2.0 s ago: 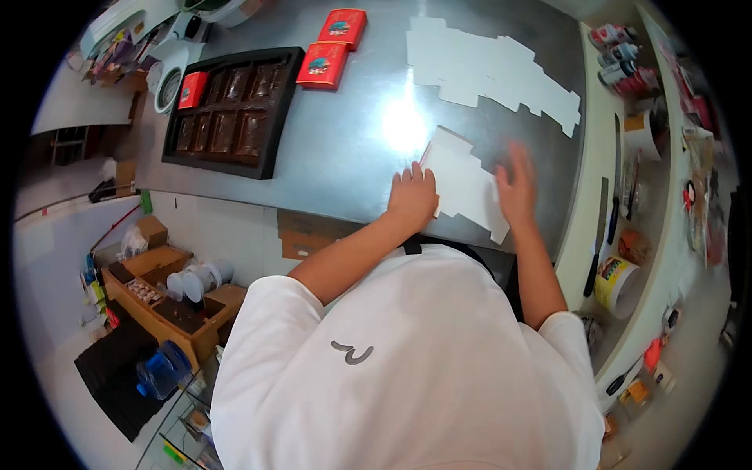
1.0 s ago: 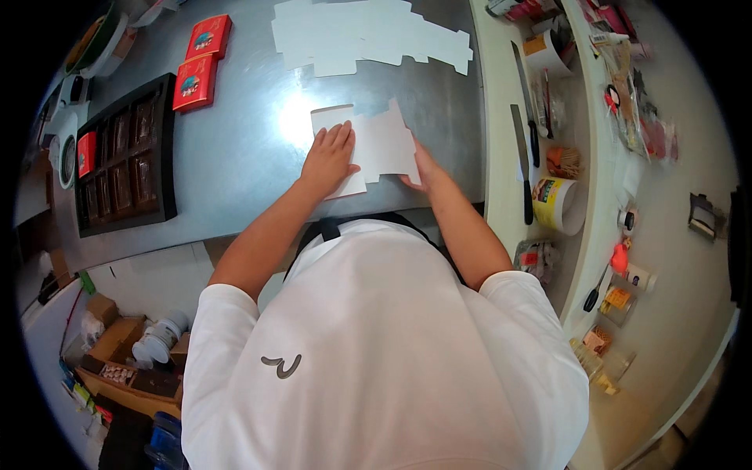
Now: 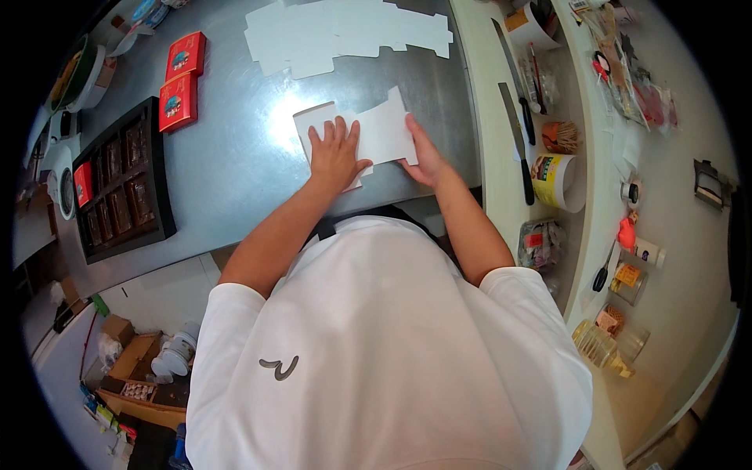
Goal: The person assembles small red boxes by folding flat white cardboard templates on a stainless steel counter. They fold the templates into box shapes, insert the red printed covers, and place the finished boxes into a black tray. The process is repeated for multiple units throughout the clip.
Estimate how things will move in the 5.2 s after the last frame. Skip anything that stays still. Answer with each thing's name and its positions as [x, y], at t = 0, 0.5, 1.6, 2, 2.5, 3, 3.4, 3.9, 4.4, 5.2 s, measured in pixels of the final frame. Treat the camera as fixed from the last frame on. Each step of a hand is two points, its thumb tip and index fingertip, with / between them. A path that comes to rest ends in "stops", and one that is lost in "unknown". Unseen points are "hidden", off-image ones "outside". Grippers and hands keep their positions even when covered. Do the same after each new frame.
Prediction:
red and white folding cardboard box: [367, 137] [352, 144] [342, 137] [366, 141] [352, 122] [339, 122] [361, 118] [329, 122] [320, 126] [331, 128]
left hand: [367, 160]/[356, 122] [363, 157]/[354, 123] [387, 140]/[381, 107] [367, 80]/[363, 69] [314, 75]/[305, 68] [305, 114]/[298, 104] [321, 127]/[322, 122] [307, 143]/[303, 142] [290, 150]/[288, 149] [279, 92]/[274, 78]
right hand: [408, 117]/[385, 117] [359, 153]/[367, 124] [402, 137]/[404, 120] [409, 117]/[407, 104] [381, 127]/[380, 122] [364, 127]/[370, 107] [387, 107]/[395, 83] [361, 116]/[369, 83] [358, 131]/[353, 119] [377, 96]/[369, 68]

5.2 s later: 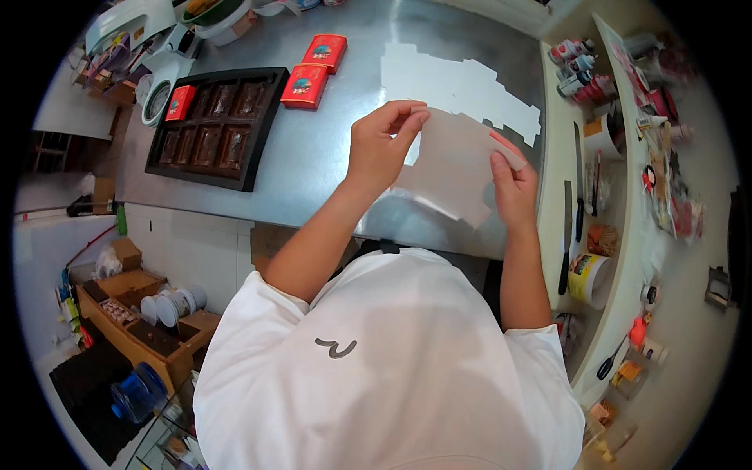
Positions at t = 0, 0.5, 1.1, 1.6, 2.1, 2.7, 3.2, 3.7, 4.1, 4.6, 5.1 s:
red and white folding cardboard box: [449, 162] [459, 178] [465, 174] [477, 178] [495, 195] [495, 141] [458, 157] [457, 158] [459, 159] [462, 157] [466, 155]
left hand: [425, 118]/[423, 106] [434, 122]/[443, 109] [445, 133]/[444, 127] [466, 136]/[471, 109] [495, 151]/[498, 143] [399, 100]/[415, 95] [449, 129]/[443, 129] [453, 129]/[443, 129] [453, 123]/[442, 127] [460, 124]/[447, 119] [472, 142]/[449, 115]
right hand: [489, 153]/[488, 131] [511, 155]/[507, 136] [515, 153]/[511, 128] [511, 154]/[502, 146] [519, 167]/[512, 154] [586, 170]/[576, 147] [485, 159]/[501, 129] [477, 156]/[497, 128] [479, 157]/[496, 128] [474, 158]/[503, 124] [477, 163]/[510, 126]

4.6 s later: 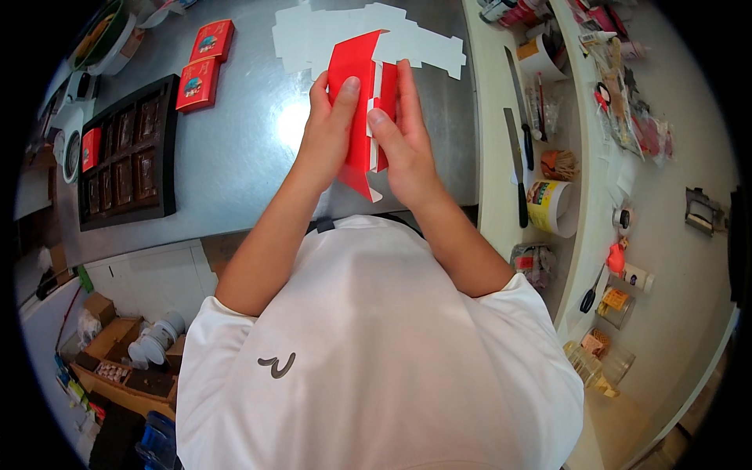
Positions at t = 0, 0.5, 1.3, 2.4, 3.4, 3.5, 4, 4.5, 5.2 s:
red and white folding cardboard box: [363, 114] [366, 110] [369, 120] [373, 93] [369, 136] [375, 139] [383, 149] [344, 89] [354, 90]
left hand: [349, 77]/[341, 74] [368, 94]/[341, 69] [367, 103]/[354, 74] [373, 108]/[338, 64] [365, 114]/[333, 66] [353, 108]/[336, 72] [354, 119]/[354, 91] [266, 74]/[266, 54] [305, 96]/[293, 70]
right hand: [373, 112]/[407, 62] [377, 118]/[416, 62] [385, 114]/[383, 76] [360, 152]/[438, 82] [398, 118]/[376, 89] [401, 117]/[387, 85] [406, 121]/[397, 99] [410, 115]/[410, 71] [409, 98]/[416, 69]

